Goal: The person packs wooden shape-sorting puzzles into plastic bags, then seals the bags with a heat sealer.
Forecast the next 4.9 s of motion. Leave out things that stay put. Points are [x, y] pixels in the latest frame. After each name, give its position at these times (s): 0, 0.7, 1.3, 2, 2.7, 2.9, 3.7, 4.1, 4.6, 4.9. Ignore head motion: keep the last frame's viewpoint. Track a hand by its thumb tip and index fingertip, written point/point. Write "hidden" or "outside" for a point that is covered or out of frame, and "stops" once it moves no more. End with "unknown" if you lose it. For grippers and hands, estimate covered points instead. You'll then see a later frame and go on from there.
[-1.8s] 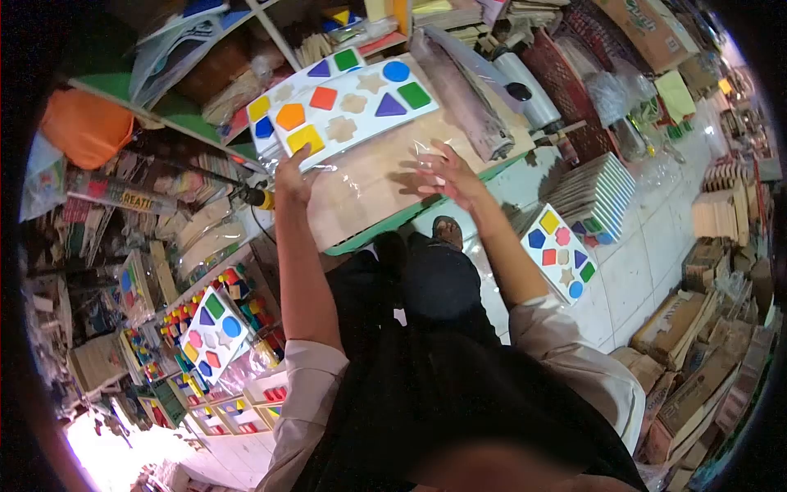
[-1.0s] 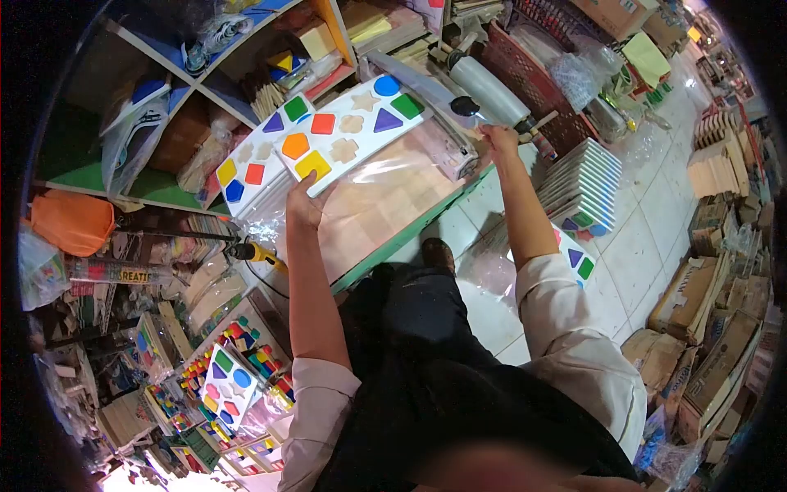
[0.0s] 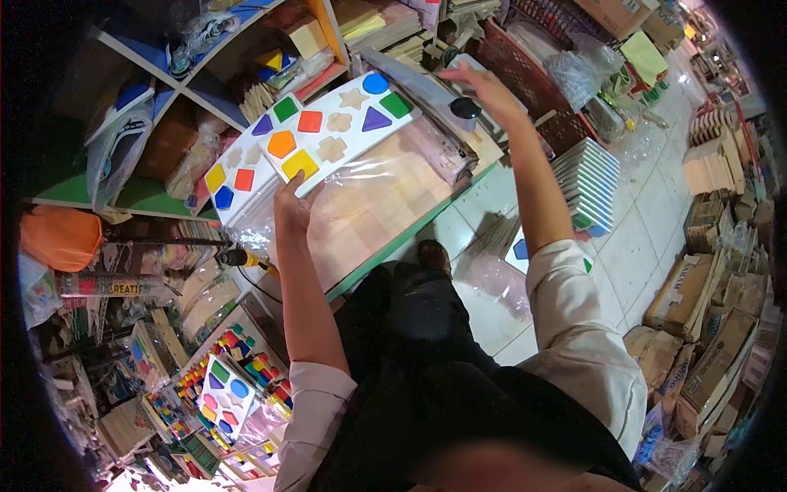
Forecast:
bagged shape puzzle with orange pentagon: [337, 128] [334, 135] [321, 147] [254, 172] stops
bagged shape puzzle with pink cross: [225, 399] [225, 399] [225, 399] [225, 399] [225, 399] [225, 399] [225, 399] [225, 399] [249, 411] [242, 416]
left hand: [300, 173]/[300, 164] [297, 171]/[297, 162] [285, 190]/[282, 180] [241, 235]/[220, 222] [344, 416]/[335, 392] [385, 411]/[369, 392] [364, 260]/[357, 239] [381, 280]/[356, 262] [391, 344]/[369, 327] [398, 325]/[396, 314]
right hand: [457, 70]/[448, 76] [429, 102]/[445, 114] [413, 116]/[430, 114] [318, 158]/[322, 141] [451, 307]/[444, 305] [491, 235]/[500, 224] [397, 217]/[398, 213] [267, 424]/[265, 417] [270, 411]/[268, 406] [254, 412]/[249, 406]

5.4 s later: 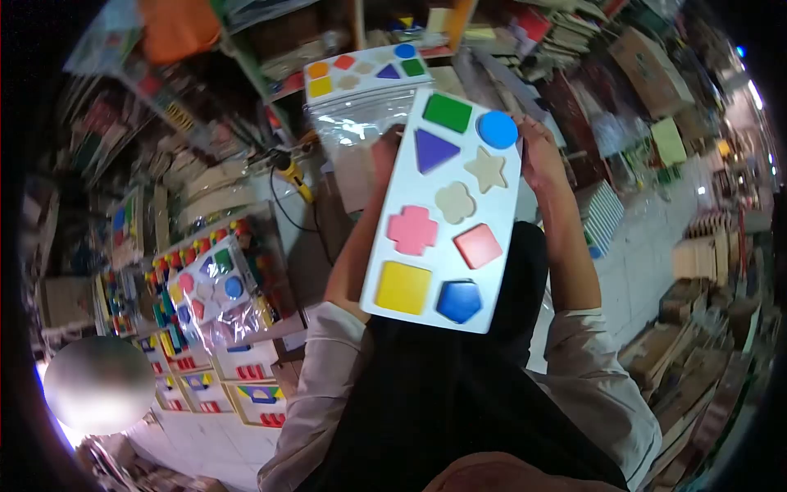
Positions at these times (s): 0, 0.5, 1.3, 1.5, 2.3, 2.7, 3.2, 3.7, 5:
bagged shape puzzle with pink cross: [445, 209] [455, 164] [430, 104] [426, 102] [424, 94] [416, 90] [410, 73] [418, 67] [437, 71]
left hand: [411, 136]/[411, 135] [412, 114]/[409, 114] [418, 158]/[405, 134] [388, 108]/[373, 108] [387, 102]/[387, 102] [376, 103]/[371, 100] [388, 77]/[383, 73] [400, 66]/[392, 63] [420, 70]/[415, 66]
right hand: [518, 120]/[505, 118] [518, 143]/[511, 136] [503, 114]/[498, 110] [495, 112]/[492, 107] [496, 114]/[497, 104] [499, 108]/[500, 97] [549, 132]/[553, 140] [544, 124]/[545, 124] [531, 120]/[533, 115]

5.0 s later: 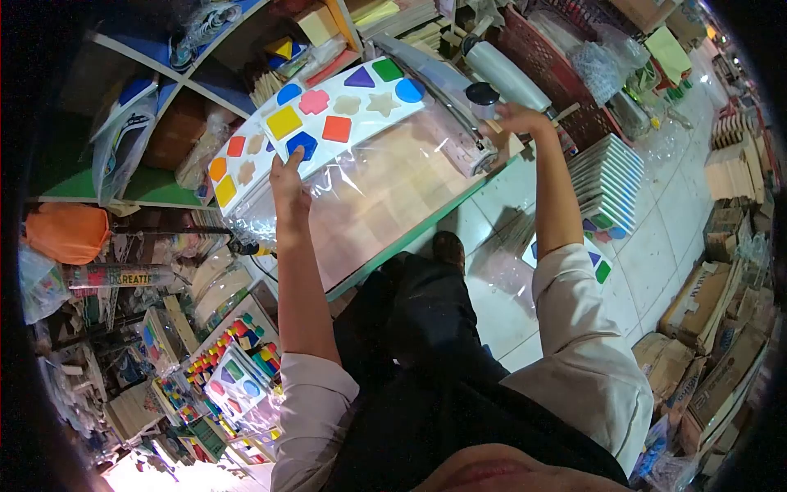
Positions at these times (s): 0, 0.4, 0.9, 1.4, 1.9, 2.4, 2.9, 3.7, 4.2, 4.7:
bagged shape puzzle with pink cross: [341, 113] [343, 111] [342, 110] [334, 111] [339, 111] [344, 111] [338, 108] [344, 92] [346, 83] [312, 215]
heat sealer with black knob: [440, 98] [440, 98] [440, 98] [440, 98] [440, 98] [440, 98] [440, 98] [438, 82] [452, 88] [445, 81]
left hand: [301, 149]/[297, 142] [301, 145]/[299, 140] [302, 146]/[297, 141] [293, 147]/[287, 141] [297, 146]/[294, 139] [307, 144]/[305, 138] [301, 142]/[300, 136] [305, 126]/[311, 125] [308, 110]/[312, 110] [251, 369]/[254, 349]
right hand: [479, 123]/[484, 108] [467, 144]/[465, 126] [474, 142]/[474, 130] [490, 107]/[489, 105] [430, 83]/[429, 72] [426, 79]/[425, 69] [452, 47]/[446, 52] [451, 88]/[456, 90] [448, 88]/[461, 83] [420, 171]/[407, 164]

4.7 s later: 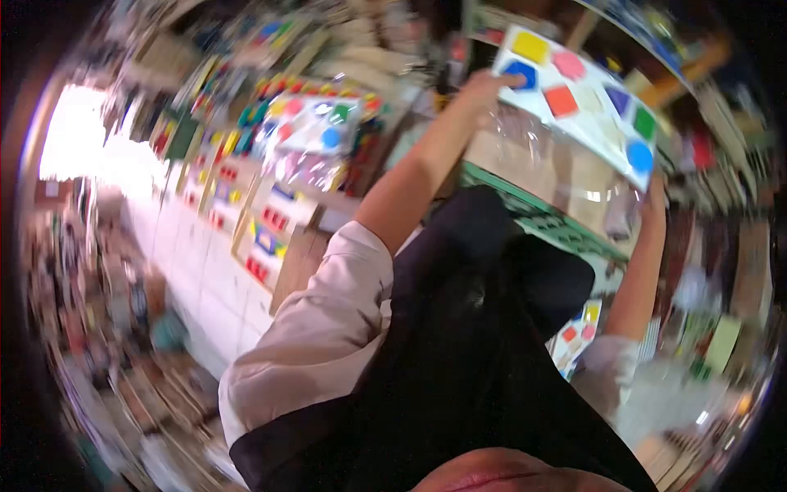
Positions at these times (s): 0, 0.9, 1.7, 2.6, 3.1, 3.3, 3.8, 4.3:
bagged shape puzzle with pink cross: [580, 105] [296, 128] [304, 111] [340, 84] stops
left hand: [525, 78]/[527, 79] [272, 177]/[283, 175] [292, 133]/[297, 134] [533, 193]/[542, 162] [563, 183]/[555, 175] [558, 176]/[551, 173] stops
right hand: [645, 161]/[640, 153] [336, 125]/[341, 117] [443, 181]/[444, 173] [509, 305]/[503, 303] [600, 262]/[627, 252] [574, 314]/[561, 310] [581, 288]/[609, 285] [585, 271]/[586, 273]

